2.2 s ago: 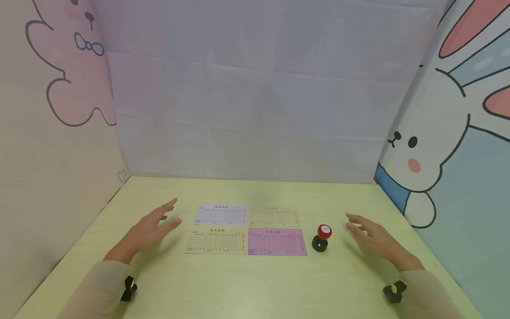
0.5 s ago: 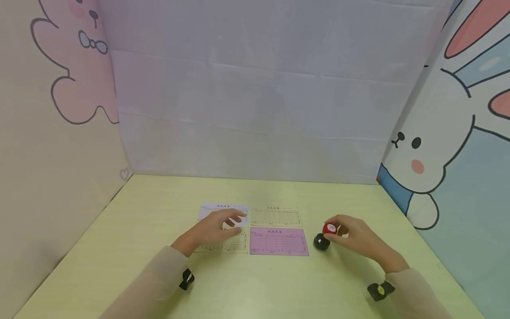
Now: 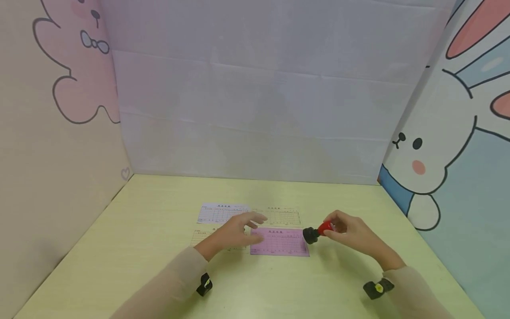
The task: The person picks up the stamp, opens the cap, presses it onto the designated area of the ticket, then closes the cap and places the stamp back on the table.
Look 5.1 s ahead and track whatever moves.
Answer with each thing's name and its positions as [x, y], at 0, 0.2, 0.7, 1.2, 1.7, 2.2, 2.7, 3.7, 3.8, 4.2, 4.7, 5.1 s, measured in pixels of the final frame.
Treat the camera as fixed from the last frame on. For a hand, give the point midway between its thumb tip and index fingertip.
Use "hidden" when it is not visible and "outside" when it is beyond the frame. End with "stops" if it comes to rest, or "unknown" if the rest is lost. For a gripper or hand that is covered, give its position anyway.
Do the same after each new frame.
red-handled black stamp: [319, 231] [315, 229] [303, 222] [294, 223] stops
round black stamp cap: [307, 237] [303, 233] [289, 223] [280, 222] [276, 221] [276, 222] [272, 224] [250, 213] [245, 212] [222, 207] [189, 207] [170, 218]
left hand: [264, 229] [270, 228] [282, 222] [283, 221] [280, 221] [280, 222] [275, 222] [251, 214] [246, 213] [222, 208] [190, 206] [171, 217]
right hand: [323, 229] [321, 228] [309, 222] [299, 223] [295, 220] [295, 221] [296, 219] stops

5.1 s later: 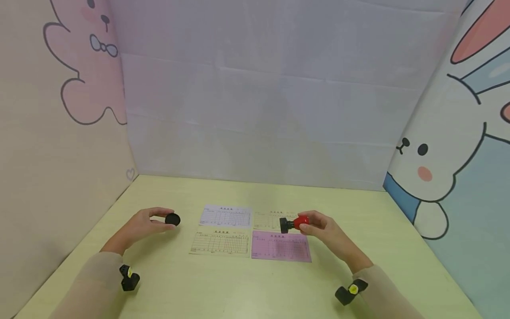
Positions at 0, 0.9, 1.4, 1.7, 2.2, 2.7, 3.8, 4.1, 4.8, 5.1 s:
red-handled black stamp: [294, 224] [293, 220] [290, 218] [285, 217] [281, 217] [275, 216] [252, 210] [249, 212] [246, 214] [245, 215]
round black stamp cap: [172, 220] [165, 230] [165, 232] hidden hidden hidden hidden hidden hidden hidden
left hand: [173, 219] [165, 227] [188, 209] [201, 208] [211, 211] [210, 212] stops
right hand: [298, 221] [296, 217] [287, 214] [283, 213] [278, 212] [271, 210] [249, 203] [245, 204] stops

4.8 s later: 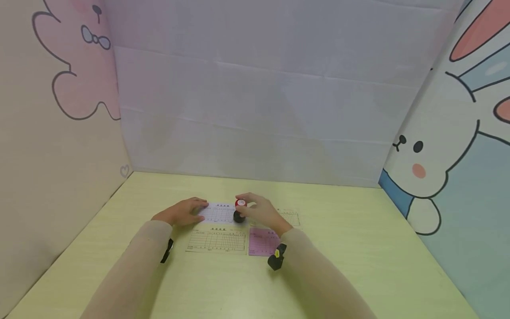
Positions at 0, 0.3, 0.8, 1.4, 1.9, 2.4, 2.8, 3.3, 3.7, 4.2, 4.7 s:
red-handled black stamp: [240, 210] [239, 211] [239, 211] [239, 212] [239, 213] [239, 213] [239, 214] [239, 213] [239, 214] [240, 225] [240, 222]
right hand: [235, 202] [235, 201] [235, 203] [235, 203] [234, 204] [234, 205] [234, 205] [234, 204] [234, 206] [234, 215] [235, 214]

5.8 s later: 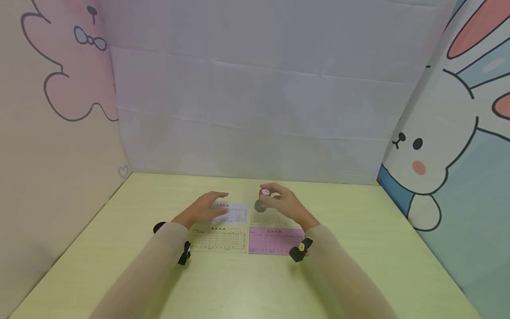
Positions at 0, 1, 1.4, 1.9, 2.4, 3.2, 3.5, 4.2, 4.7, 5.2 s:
red-handled black stamp: [262, 199] [290, 203] [296, 208] [296, 212] stops
left hand: [226, 201] [257, 211] stops
right hand: [259, 192] [287, 196] [294, 201] [293, 206] stops

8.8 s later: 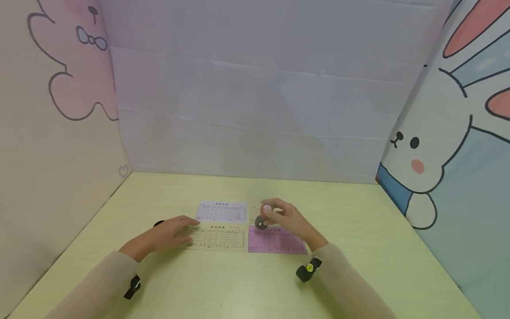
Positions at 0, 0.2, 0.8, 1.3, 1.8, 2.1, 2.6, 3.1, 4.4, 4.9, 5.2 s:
red-handled black stamp: [264, 216] [259, 218] [243, 227] [239, 233] [238, 235] stops
right hand: [261, 207] [257, 208] [239, 218] [234, 224] [232, 227] [232, 229] stops

